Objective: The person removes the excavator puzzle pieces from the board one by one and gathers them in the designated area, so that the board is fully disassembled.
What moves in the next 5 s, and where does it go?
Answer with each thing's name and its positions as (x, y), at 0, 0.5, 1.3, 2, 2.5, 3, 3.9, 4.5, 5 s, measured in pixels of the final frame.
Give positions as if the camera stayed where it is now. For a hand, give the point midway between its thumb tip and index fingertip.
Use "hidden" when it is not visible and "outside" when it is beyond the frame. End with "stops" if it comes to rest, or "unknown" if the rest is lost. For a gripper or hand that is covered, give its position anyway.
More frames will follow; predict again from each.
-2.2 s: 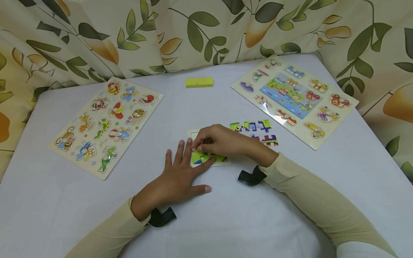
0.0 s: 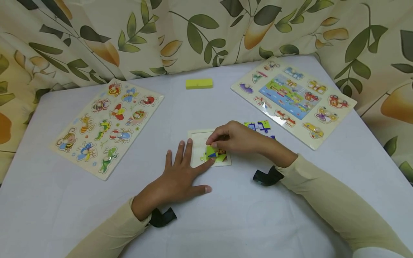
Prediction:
green puzzle piece with blue triangle: (212, 152) (225, 153) (238, 156) (242, 158) stops
right hand: (218, 146) (230, 146) (244, 151) (248, 152) (247, 152) (245, 149) (235, 143) (225, 146) (218, 148)

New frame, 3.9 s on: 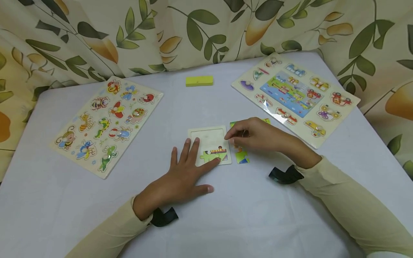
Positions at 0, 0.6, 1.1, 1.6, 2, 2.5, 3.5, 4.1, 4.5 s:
green puzzle piece with side tabs: (209, 156) (209, 156) (209, 156) (210, 156) (210, 156) (209, 156) (208, 156) (210, 153) (216, 152)
right hand: (236, 142) (225, 144) (218, 146) (215, 150) (212, 148) (211, 148) (212, 153) (214, 148) (220, 147)

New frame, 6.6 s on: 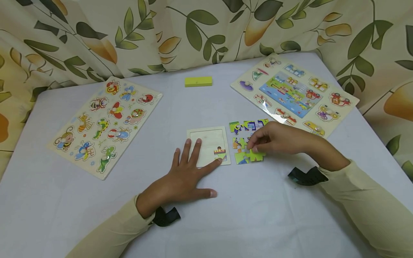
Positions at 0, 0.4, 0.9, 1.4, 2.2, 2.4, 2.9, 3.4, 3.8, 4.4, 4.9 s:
right hand: (259, 150) (260, 153) (260, 154) (261, 152) (261, 150) (262, 148) (253, 145) (240, 145) (231, 146) (225, 148) (223, 147)

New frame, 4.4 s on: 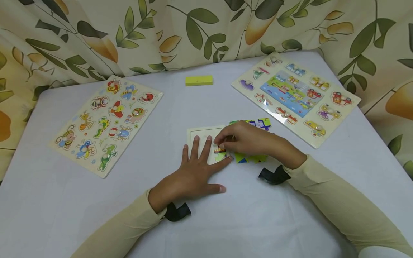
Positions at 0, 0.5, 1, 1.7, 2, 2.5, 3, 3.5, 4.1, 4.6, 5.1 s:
green puzzle piece with orange stripe: (220, 153) (221, 154) (220, 154) (221, 154) (221, 154) (225, 148) (233, 149) (245, 145) (261, 146) (274, 150) (276, 152)
right hand: (226, 147) (224, 146) (223, 148) (225, 150) (225, 153) (230, 144) (238, 144) (251, 139) (266, 139) (280, 143) (281, 145)

